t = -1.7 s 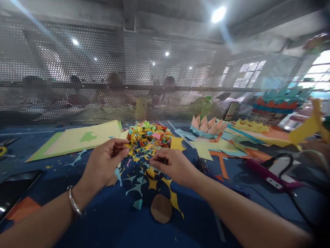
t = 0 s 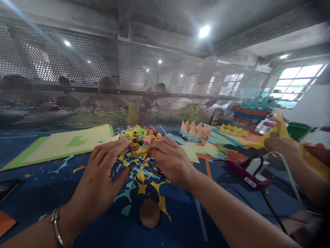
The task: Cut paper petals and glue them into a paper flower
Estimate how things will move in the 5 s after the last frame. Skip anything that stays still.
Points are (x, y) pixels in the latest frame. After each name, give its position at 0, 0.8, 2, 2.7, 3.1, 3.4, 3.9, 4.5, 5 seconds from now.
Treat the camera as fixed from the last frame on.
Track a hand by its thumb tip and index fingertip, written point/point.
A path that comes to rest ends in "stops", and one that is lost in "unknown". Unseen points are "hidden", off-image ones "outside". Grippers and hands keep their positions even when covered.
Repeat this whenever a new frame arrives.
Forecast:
yellow scalloped paper strip: (152, 138) (131, 157) (132, 159) (134, 159) (133, 158) (134, 156) (123, 148) (114, 150) (113, 151)
left hand: (128, 166)/(132, 145) (127, 165)/(126, 156) (121, 160)/(122, 164) (122, 160)/(124, 162) (121, 160)/(124, 161) (121, 160)/(123, 162) (119, 157)/(119, 156) (124, 161)/(124, 155) (123, 160)/(125, 151)
right hand: (155, 155)/(148, 159) (153, 153)/(151, 152) (156, 151)/(155, 154) (156, 150)/(156, 153) (155, 150)/(155, 154) (157, 147)/(157, 152) (162, 148)/(161, 152) (161, 152)/(159, 155) (158, 159)/(157, 162)

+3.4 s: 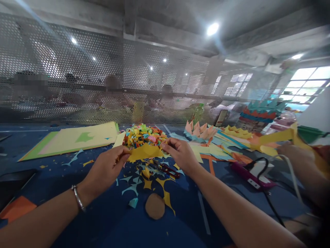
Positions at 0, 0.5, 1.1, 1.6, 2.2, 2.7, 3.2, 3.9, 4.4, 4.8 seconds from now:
yellow scalloped paper strip: (144, 152) (133, 145) (126, 147) (125, 146) (121, 139) (124, 141) (122, 138) (123, 139) (132, 146) (142, 155)
large brown cardboard disc: (155, 206) (155, 206) (155, 206) (155, 206) (155, 206) (155, 206) (155, 206) (155, 206) (151, 197) (145, 171)
left hand: (129, 155)/(131, 157) (128, 153)/(126, 152) (132, 156)/(132, 151) (132, 156)/(132, 147) (121, 147)/(122, 144) (125, 148)/(126, 146) (124, 145)/(126, 145) (126, 148)/(127, 147) (134, 154)/(136, 155) (143, 164)/(147, 167)
right hand: (163, 145)/(162, 149) (167, 146)/(166, 150) (167, 150)/(164, 153) (163, 156)/(162, 159) (162, 162)/(162, 165) (161, 165)/(161, 168) (161, 169)/(161, 171) (156, 176)/(156, 176) (151, 197)/(151, 190) (147, 173)/(147, 171)

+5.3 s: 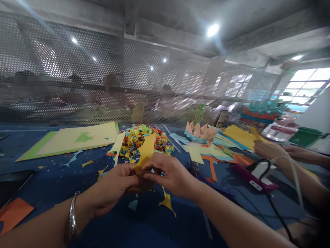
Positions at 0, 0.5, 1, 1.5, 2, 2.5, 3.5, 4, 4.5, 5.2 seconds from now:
yellow scalloped paper strip: (145, 153) (145, 152) (139, 150) (140, 151) (140, 153) (140, 152) (113, 152) (131, 188) stops
large brown cardboard disc: (146, 179) (144, 177) (143, 172) (144, 165) (145, 165) (145, 168) (145, 204) (148, 206) (149, 207) (153, 215)
pale yellow-green paper strip: (118, 145) (118, 145) (118, 145) (118, 145) (118, 145) (118, 145) (118, 145) (118, 145) (118, 141) (139, 129)
left hand: (150, 184)/(157, 178) (151, 184)/(157, 172) (148, 169)/(149, 154) (138, 162)/(144, 165) (148, 170)/(155, 169) (146, 166)/(151, 170) (121, 152)/(117, 142) (122, 161)/(122, 156) (118, 159)/(121, 151) (127, 161)/(136, 146)
right hand: (145, 176)/(143, 173) (147, 172)/(142, 168) (149, 168)/(152, 168) (150, 161)/(154, 164) (151, 160)/(154, 163) (150, 163)/(153, 167) (155, 192)/(156, 197) (157, 195)/(157, 198) (157, 196)/(158, 198) (160, 200)/(160, 203)

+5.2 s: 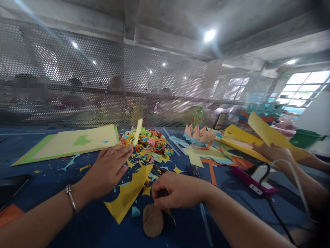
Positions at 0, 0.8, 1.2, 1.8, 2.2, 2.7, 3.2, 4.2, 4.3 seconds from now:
pale yellow-green paper strip: (138, 132) (141, 155) stops
left hand: (126, 165)/(135, 149) (138, 191)/(136, 175) (138, 190)/(135, 178) (115, 142)/(114, 138) (114, 142)/(110, 141) (102, 129)/(102, 132) (103, 135)/(110, 133) (115, 142)/(113, 140) (115, 142)/(112, 140)

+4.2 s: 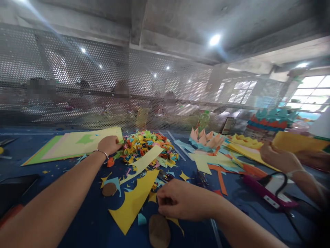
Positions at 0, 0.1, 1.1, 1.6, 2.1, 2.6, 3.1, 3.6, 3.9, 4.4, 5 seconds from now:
left hand: (121, 145)/(118, 143) (120, 144)/(117, 142) (120, 146)/(117, 144) (117, 147)/(116, 147) (115, 145)/(112, 145) (118, 145)/(116, 142) (115, 146)/(114, 144) (113, 145)/(112, 143) (114, 143)/(113, 140) (114, 147)/(114, 143) (115, 146)/(114, 142)

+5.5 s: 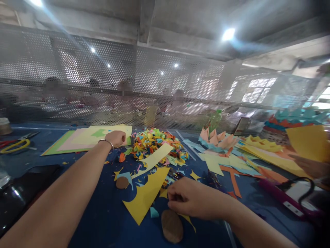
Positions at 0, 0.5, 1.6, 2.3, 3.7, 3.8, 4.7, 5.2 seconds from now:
large brown cardboard disc: (172, 226) (172, 226) (172, 226) (172, 226) (172, 226) (172, 226) (174, 228) (164, 178)
pale pink paper sheet: (70, 141) (70, 141) (110, 138) (169, 129) (146, 105) (150, 108) (136, 141) (152, 144)
pale yellow sheet with cutout: (101, 133) (102, 132) (118, 118) (104, 133) stops
left hand: (125, 141)/(125, 138) (124, 142)/(124, 139) (120, 122)/(119, 123) (186, 153)/(192, 151) (167, 129)/(168, 126) (169, 130)/(170, 127) (148, 149)/(155, 147) (157, 158)/(165, 158)
right hand: (175, 205)/(178, 210) (174, 205)/(180, 210) (175, 205)/(180, 209) (184, 157)/(175, 159) (180, 182)/(181, 182) (183, 180)/(182, 181) (180, 235)/(174, 215) (167, 180)/(173, 180)

